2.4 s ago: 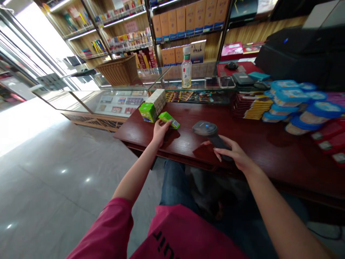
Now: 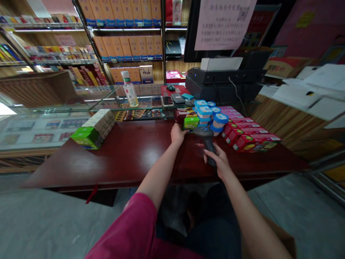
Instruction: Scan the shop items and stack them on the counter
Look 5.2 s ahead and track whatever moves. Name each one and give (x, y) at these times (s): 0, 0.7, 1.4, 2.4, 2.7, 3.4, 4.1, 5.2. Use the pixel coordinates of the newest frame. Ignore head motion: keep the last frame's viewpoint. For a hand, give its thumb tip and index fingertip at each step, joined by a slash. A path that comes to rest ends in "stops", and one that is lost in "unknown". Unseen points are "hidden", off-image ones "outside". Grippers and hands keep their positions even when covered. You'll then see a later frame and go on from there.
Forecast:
black handheld barcode scanner: (207, 141) (153, 144) (147, 153) (145, 154) (168, 142) (214, 136) (196, 139) (144, 154)
small green box: (84, 139) (82, 139) (112, 143) (116, 144) (121, 145) (190, 131) (191, 125) (191, 125)
left hand: (187, 131)/(181, 126) (98, 140)/(66, 137) (113, 144)/(111, 141) (119, 148)/(111, 142) (123, 149)/(116, 144) (185, 137)/(183, 132) (173, 136)/(171, 132) unknown
right hand: (204, 148)/(203, 144) (152, 154)/(150, 150) (148, 165)/(146, 154) (148, 168)/(146, 155) (167, 153)/(167, 144) (207, 141)/(208, 138) (191, 148)/(190, 142) (146, 165)/(145, 156)

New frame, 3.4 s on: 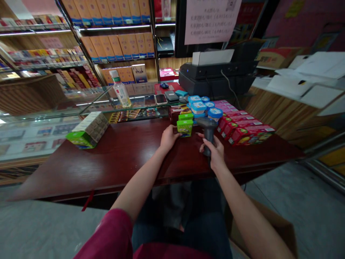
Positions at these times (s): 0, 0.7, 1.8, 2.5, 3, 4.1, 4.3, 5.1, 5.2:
black handheld barcode scanner: (208, 132) (191, 137) (138, 155) (135, 156) (170, 135) (212, 129) (203, 130) (134, 143) (131, 147)
small green box: (80, 140) (80, 140) hidden (117, 141) (121, 146) (188, 129) stops
left hand: (180, 135)/(178, 130) (168, 135)/(166, 131) unknown
right hand: (202, 138)/(203, 134) (186, 146)/(185, 140) (140, 167)/(139, 157) (140, 168)/(137, 157) (168, 145)/(169, 141) (206, 137)/(208, 130) (198, 140)/(200, 133) (136, 157)/(133, 147) (136, 161)/(132, 149)

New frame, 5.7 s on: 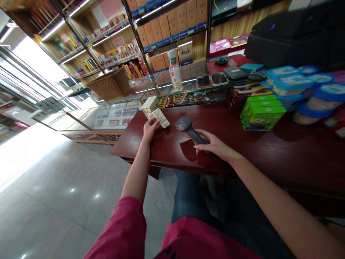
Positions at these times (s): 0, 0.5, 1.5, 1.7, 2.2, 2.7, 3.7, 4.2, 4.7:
black handheld barcode scanner: (190, 130) (186, 134) (184, 139) (183, 141) (183, 141) (193, 130) (333, 112) (293, 119) (286, 119)
small white patterned box: (161, 118) (168, 120) (168, 119) (166, 119) (164, 119) (168, 123) (209, 120) (239, 109) (239, 108)
left hand: (159, 120)/(158, 118) (172, 127)/(166, 119) (168, 123)/(167, 117) (169, 123)/(166, 119) (166, 119)/(164, 119) (169, 127)/(167, 120) (203, 125)/(200, 121) (230, 114)/(231, 108) (231, 114)/(229, 105)
right hand: (194, 147)/(189, 132) (193, 149)/(187, 134) (192, 154)/(185, 138) (192, 156)/(184, 141) (192, 156)/(185, 140) (197, 144)/(193, 130) (306, 130)/(320, 111) (286, 138)/(285, 125) (278, 138)/(277, 126)

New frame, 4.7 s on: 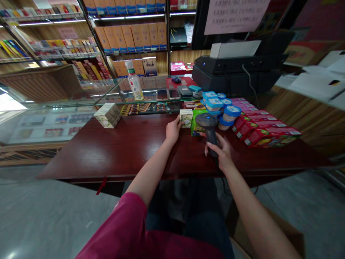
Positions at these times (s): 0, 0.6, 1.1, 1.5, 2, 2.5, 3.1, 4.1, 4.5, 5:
black handheld barcode scanner: (209, 128) (152, 130) (152, 132) (155, 130) (147, 138) (147, 138) (165, 122) (215, 119) (213, 120) (159, 124)
small white patterned box: (105, 118) (105, 118) (111, 121) (131, 122) (130, 123) (129, 122) (129, 124) (183, 128) (187, 123) (186, 123)
left hand: (182, 123)/(181, 116) (113, 125)/(84, 121) (119, 126)/(107, 122) (130, 130)/(127, 126) (133, 126)/(131, 122) (131, 123)/(130, 122) (123, 126)/(126, 122) (179, 133)/(178, 125) (183, 129)/(180, 123) (131, 127)/(125, 116)
right hand: (206, 142)/(206, 133) (154, 142)/(154, 137) (152, 142)/(152, 137) (153, 140)/(154, 136) (150, 149)/(147, 140) (150, 151)/(147, 140) (161, 134)/(165, 127) (203, 130)/(214, 121) (201, 130)/(212, 122) (156, 135)/(160, 129)

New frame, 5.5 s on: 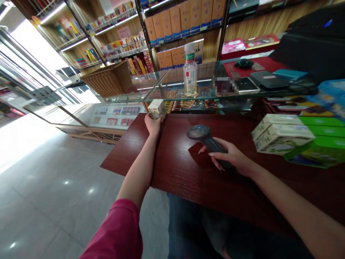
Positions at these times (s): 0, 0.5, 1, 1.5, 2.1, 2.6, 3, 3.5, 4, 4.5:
black handheld barcode scanner: (207, 140) (217, 134) (218, 134) (218, 136) (207, 143) (214, 140) (234, 136) outside outside (241, 136)
small white patterned box: (156, 111) (177, 118) (181, 124) (183, 123) (177, 119) (177, 121) (179, 119) (259, 159) (291, 154) (293, 152)
left hand: (161, 116)/(151, 113) (179, 124)/(172, 119) (179, 129)/(178, 122) (184, 125)/(182, 119) (177, 117)/(174, 116) (171, 122)/(172, 119) (180, 128)/(174, 121) (245, 163)/(243, 147) (273, 158)/(264, 153) (193, 128)/(189, 124)
right hand: (208, 153)/(205, 147) (214, 146)/(214, 141) (217, 146)/(214, 141) (217, 150)/(213, 143) (210, 162)/(205, 145) (214, 155)/(212, 143) (230, 157)/(239, 136) (343, 186)/outside outside (233, 158)/(235, 138)

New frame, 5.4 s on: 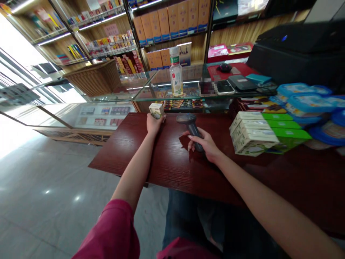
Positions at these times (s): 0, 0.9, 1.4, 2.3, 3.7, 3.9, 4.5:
black handheld barcode scanner: (191, 126) (188, 134) (184, 136) (206, 124) (342, 169) outside (308, 164)
small white patterned box: (157, 111) (171, 117) (170, 116) (170, 119) (257, 153) (255, 152) (207, 141)
left hand: (165, 116)/(155, 113) (173, 123)/(171, 115) (172, 119)/(171, 114) (173, 126)/(168, 119) (248, 163)/(240, 140) (251, 163)/(240, 144) (207, 150)/(200, 137)
right hand: (188, 136)/(188, 132) (185, 146)/(189, 143) (182, 148)/(184, 141) (198, 138)/(204, 128) (317, 178)/(317, 171) (323, 179)/(323, 172) (292, 183)/(290, 169)

